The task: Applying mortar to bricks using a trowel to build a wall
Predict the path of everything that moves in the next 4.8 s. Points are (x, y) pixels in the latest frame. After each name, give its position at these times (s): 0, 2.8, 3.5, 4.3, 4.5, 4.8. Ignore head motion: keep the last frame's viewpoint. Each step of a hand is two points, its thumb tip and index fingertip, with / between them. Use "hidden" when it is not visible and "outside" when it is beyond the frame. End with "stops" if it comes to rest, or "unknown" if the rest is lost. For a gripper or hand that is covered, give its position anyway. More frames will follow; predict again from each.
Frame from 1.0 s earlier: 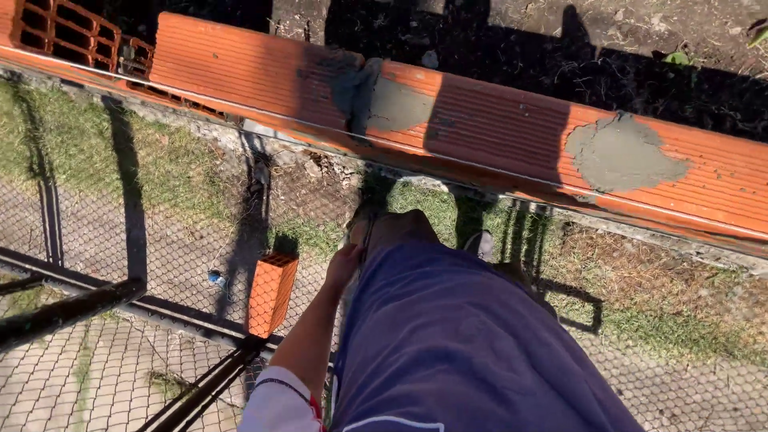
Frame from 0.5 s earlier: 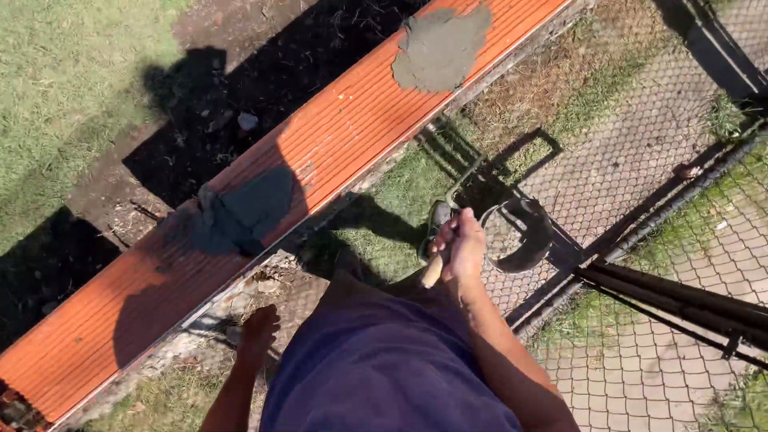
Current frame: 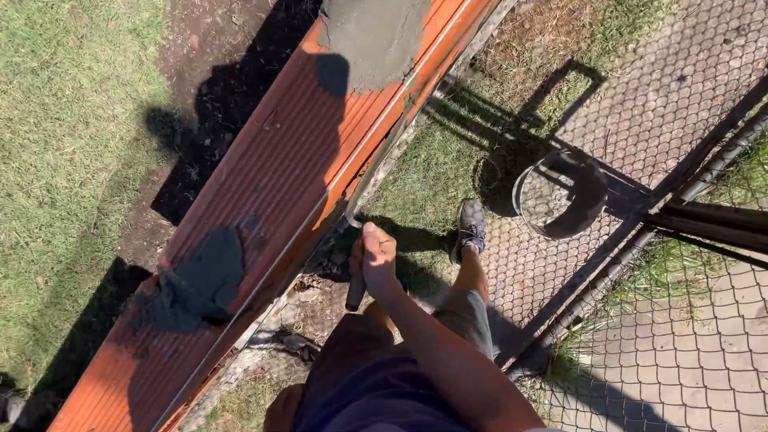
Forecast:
metal mason's trowel: (362, 192) (582, 192) (286, 167) (207, 263) (265, 173) (258, 197)
left hand: (298, 386)/(305, 388) (351, 355)/(359, 350) (337, 398)/(353, 406) (322, 395)/(333, 392) (309, 405)/(319, 397) (310, 412)/(322, 412)
right hand: (367, 226)/(361, 253) (655, 259)/(646, 234) (388, 248)/(408, 215) (318, 333)/(358, 327) (365, 212)/(405, 197) (307, 181)/(357, 173)

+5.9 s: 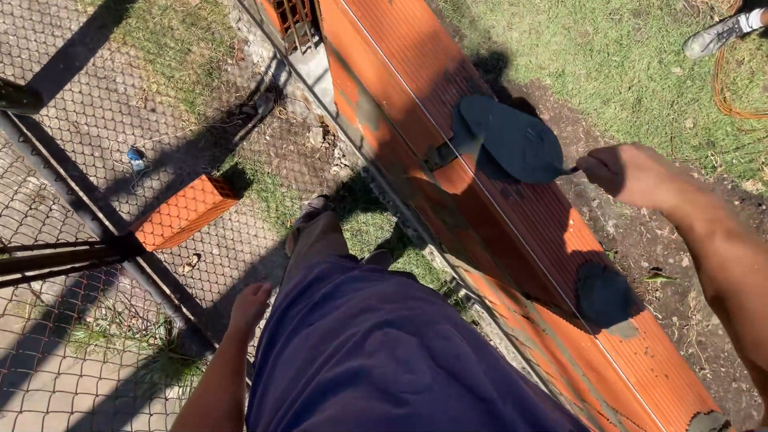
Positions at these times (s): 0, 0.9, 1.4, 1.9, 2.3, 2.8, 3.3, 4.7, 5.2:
metal mason's trowel: (526, 146) (545, 205) (552, 194) (557, 184) (511, 191) (500, 173) (553, 254) (631, 320) (607, 148)
left hand: (271, 283)/(272, 289) (265, 236)/(263, 240) (294, 150)/(296, 142) (437, 107)/(439, 75) (432, 116)/(432, 93) (431, 121)/(435, 96) (427, 126)/(433, 98) unknown
right hand: (584, 169)/(601, 185) (593, 231)/(598, 235) unknown

